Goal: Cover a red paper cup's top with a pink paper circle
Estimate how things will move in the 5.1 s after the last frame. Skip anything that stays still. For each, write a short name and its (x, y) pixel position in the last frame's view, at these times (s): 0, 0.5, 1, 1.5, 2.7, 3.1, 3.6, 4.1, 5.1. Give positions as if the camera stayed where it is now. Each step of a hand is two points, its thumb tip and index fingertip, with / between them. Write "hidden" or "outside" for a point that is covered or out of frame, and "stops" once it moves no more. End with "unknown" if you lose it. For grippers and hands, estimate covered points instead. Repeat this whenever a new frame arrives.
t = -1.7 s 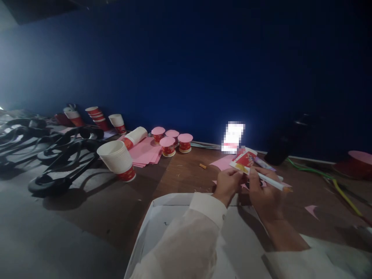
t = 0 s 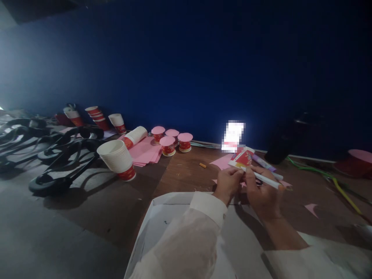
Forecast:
white marker with orange end: (263, 178) (262, 178) (272, 180) (266, 181) (264, 179) (265, 179) (265, 179) (268, 179) (265, 179)
left hand: (245, 171)/(246, 174) (244, 170)/(246, 174) (241, 164)/(240, 168) (241, 164)/(240, 167) (247, 168)/(244, 173) (248, 168)/(245, 172) (249, 170)/(246, 175) (245, 166)/(243, 169) (248, 168)/(245, 170)

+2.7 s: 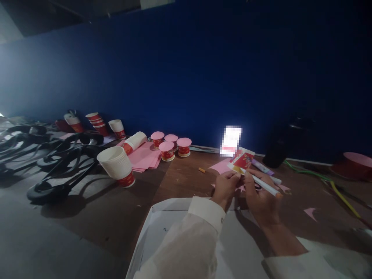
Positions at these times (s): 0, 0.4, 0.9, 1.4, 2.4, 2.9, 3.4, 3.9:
small red paper cup with yellow band: (241, 161) (242, 161) (245, 161) (240, 160) (242, 161) (233, 157) (236, 159) (237, 159)
left hand: (245, 173)/(242, 177) (246, 173)/(243, 177) (247, 174)/(244, 179) (243, 170)/(241, 173) (245, 173)/(243, 175) (232, 169)/(234, 168) (235, 169)/(237, 169) (237, 169)/(237, 171)

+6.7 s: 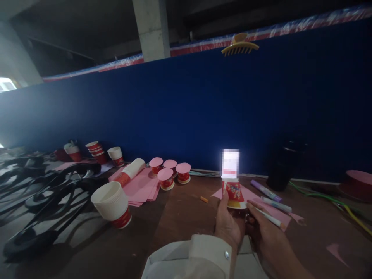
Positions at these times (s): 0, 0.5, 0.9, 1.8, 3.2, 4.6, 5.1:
white marker with orange end: (270, 222) (268, 224) (266, 225) (259, 205) (259, 211) stops
left hand: (224, 190)/(238, 195) (228, 193)/(231, 191) (228, 195)/(233, 194) (229, 193)/(236, 190) (233, 194)/(239, 192) stops

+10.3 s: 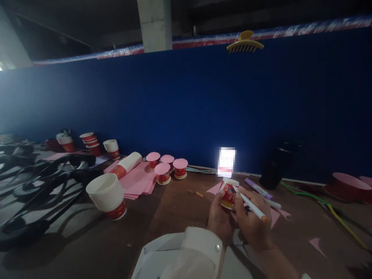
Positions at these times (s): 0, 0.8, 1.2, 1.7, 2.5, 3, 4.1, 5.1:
white marker with orange end: (252, 205) (252, 206) (252, 205) (251, 204) (249, 204) (248, 203) (246, 204) (243, 206)
right hand: (237, 194)/(236, 190) (238, 195)/(237, 190) (238, 194)/(237, 190) (237, 195)/(236, 191) (236, 196)/(236, 194) (235, 196)/(234, 194) (234, 197)/(233, 195) (231, 198)/(230, 194)

